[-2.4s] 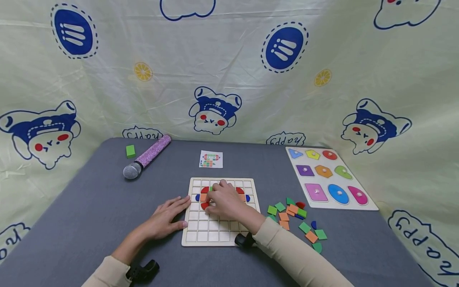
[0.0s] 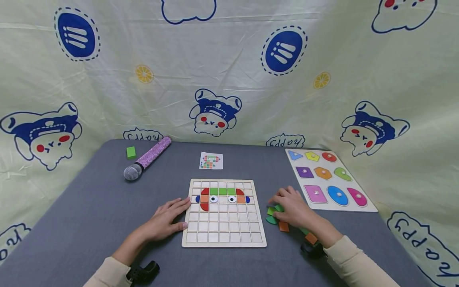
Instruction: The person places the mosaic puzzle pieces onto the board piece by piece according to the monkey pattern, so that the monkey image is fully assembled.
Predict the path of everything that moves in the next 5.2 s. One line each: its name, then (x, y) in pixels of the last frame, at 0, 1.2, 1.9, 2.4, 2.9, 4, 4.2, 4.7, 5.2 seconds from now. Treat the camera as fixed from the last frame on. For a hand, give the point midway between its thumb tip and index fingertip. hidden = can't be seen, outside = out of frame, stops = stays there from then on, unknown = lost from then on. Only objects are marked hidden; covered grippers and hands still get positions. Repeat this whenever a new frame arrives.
light green square tile: (270, 211) (268, 209) (242, 209) (222, 208) (215, 207) stops
right hand: (277, 208) (277, 208) (252, 209) (232, 208) (225, 205) (239, 204) (251, 203) (278, 205) (289, 205)

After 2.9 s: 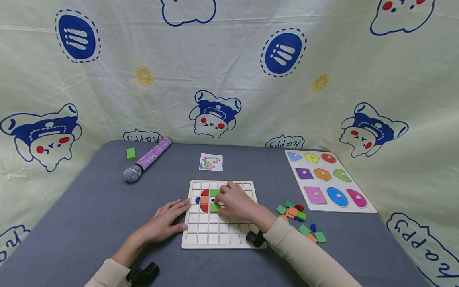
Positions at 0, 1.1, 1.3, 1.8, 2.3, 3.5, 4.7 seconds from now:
right hand: (225, 206) (239, 205) (251, 204) (278, 206) (289, 206) (296, 208) (285, 205)

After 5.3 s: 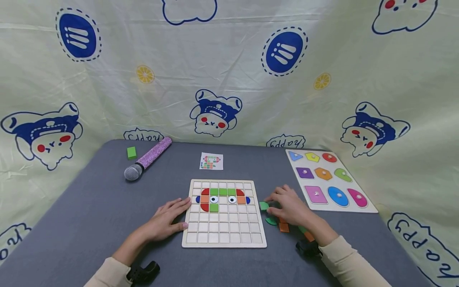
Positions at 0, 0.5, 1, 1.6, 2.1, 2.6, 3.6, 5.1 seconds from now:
dark green square tile: (264, 206) (240, 209) (235, 208) stops
red quarter-circle tile: (300, 207) (300, 207) (300, 207) (300, 207) (300, 207) (300, 207) hidden (295, 199)
right hand: (273, 205) (251, 207) (244, 207) (243, 208) (243, 207) (246, 205) (300, 201) (301, 198)

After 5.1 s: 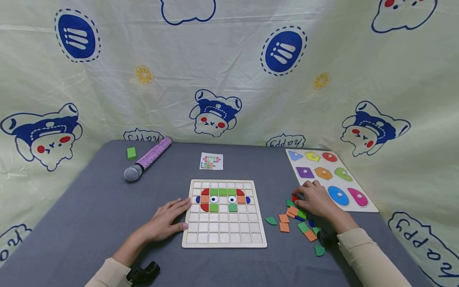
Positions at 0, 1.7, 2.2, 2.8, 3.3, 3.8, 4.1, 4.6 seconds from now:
red quarter-circle tile: (295, 199) (267, 204) (248, 208) (242, 207) stops
right hand: (301, 198) (274, 203) (255, 207) (249, 206) (249, 206) (253, 204) (267, 200) (279, 211)

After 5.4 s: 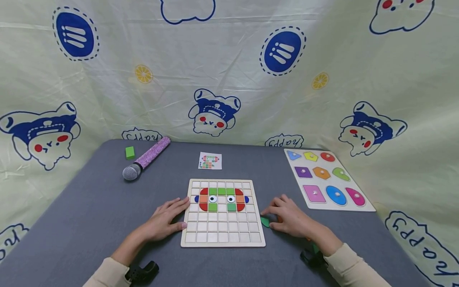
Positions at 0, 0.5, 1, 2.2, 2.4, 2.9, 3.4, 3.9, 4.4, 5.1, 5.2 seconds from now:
green quarter-circle tile: (265, 222) (267, 227) (267, 228) (251, 220) (236, 219) (209, 217) (203, 216) stops
right hand: (272, 219) (275, 226) (273, 226) (260, 218) (246, 217) (222, 214) (215, 214) (215, 214) (229, 212) (279, 219) (284, 221)

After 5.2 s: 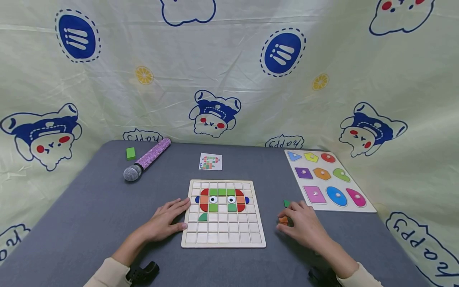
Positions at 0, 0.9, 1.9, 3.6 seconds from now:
orange square tile: hidden (282, 227) (227, 219) (213, 216)
right hand: (284, 221) (293, 227) (238, 218) (236, 215)

